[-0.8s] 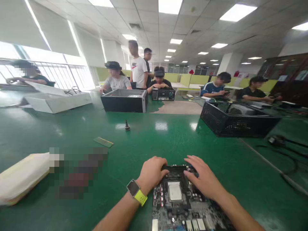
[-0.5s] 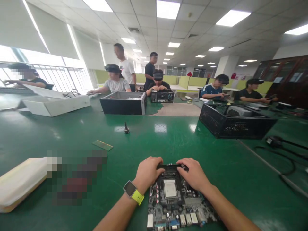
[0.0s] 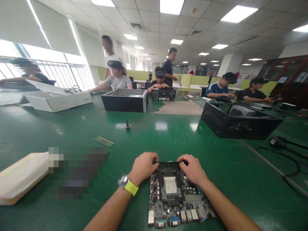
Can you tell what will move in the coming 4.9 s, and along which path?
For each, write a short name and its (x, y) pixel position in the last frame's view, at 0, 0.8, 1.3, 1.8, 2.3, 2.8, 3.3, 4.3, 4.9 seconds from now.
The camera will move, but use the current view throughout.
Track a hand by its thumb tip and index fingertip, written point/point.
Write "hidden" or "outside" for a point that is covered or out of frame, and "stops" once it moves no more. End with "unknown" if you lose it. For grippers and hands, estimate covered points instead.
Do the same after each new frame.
black computer motherboard: (179, 190) (179, 190) (179, 190) (179, 190) (179, 190) (179, 190) (179, 190) (183, 183) (250, 157)
left hand: (156, 164)/(156, 164) (117, 163)/(103, 148) (85, 188)/(77, 178) (83, 188)/(77, 178) (157, 164)/(157, 156) (153, 165)/(155, 166) (174, 187)/(173, 167) (143, 154)/(140, 148) (143, 156)/(141, 150)
right hand: (182, 164)/(178, 163) (182, 164)/(177, 161) (182, 163)/(178, 161) (182, 163)/(178, 161) (181, 163)/(177, 162) (181, 163)/(177, 164) (179, 163)/(176, 158) (151, 221)/(152, 192) (227, 159)/(229, 153)

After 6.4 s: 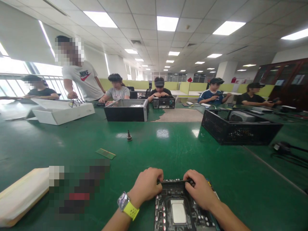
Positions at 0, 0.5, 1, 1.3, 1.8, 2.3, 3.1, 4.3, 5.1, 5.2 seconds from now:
left hand: (158, 184)/(161, 184) (159, 188)/(162, 184) (159, 188)/(161, 188) (158, 189)/(160, 189) (158, 191)/(159, 191) (158, 189)/(159, 190) (158, 189)/(159, 189) (172, 198)/(167, 169) (159, 189)/(161, 187) (159, 189)/(161, 188)
right hand: (188, 183)/(186, 185) (187, 182)/(185, 183) (187, 184)/(186, 184) (187, 185)/(186, 186) (188, 187)/(186, 187) (189, 187)/(185, 187) (188, 186)/(184, 185) (184, 183)/(181, 173) (187, 186)/(184, 187) (187, 186)/(184, 187)

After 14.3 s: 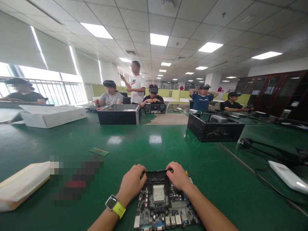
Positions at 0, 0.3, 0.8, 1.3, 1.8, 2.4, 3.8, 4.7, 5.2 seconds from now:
black computer motherboard: (167, 196) (167, 196) (167, 196) (167, 196) (167, 196) (169, 195) (225, 156) stops
left hand: (144, 175)/(146, 175) (144, 175)/(146, 175) (144, 174)/(145, 175) (144, 175)/(146, 175) (145, 174)/(146, 174) (140, 168)/(140, 168) (141, 171)/(142, 171) stops
right hand: (169, 172)/(167, 173) (170, 172)/(167, 173) (170, 172)/(167, 173) (169, 172)/(167, 173) (169, 172)/(167, 172) outside/(132, 204) (212, 159)/(213, 157) stops

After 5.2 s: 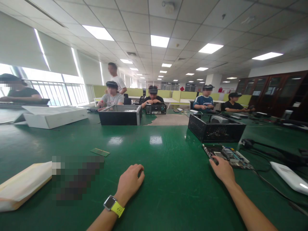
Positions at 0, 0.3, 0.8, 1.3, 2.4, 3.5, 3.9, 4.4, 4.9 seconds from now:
black computer motherboard: (228, 157) (228, 157) (228, 157) (228, 157) (170, 201) stops
left hand: (143, 173)/(144, 172) (143, 172)/(144, 172) (143, 172)/(144, 173) (143, 173)/(144, 173) (149, 179)/(152, 170) (145, 176)/(148, 176) (145, 175)/(147, 176) (139, 168)/(138, 167) (97, 166)/(88, 162)
right hand: (211, 160)/(213, 157) (211, 160)/(212, 158) (211, 160)/(211, 158) (210, 160)/(211, 159) (136, 227)/(132, 211) (173, 175)/(169, 176) stops

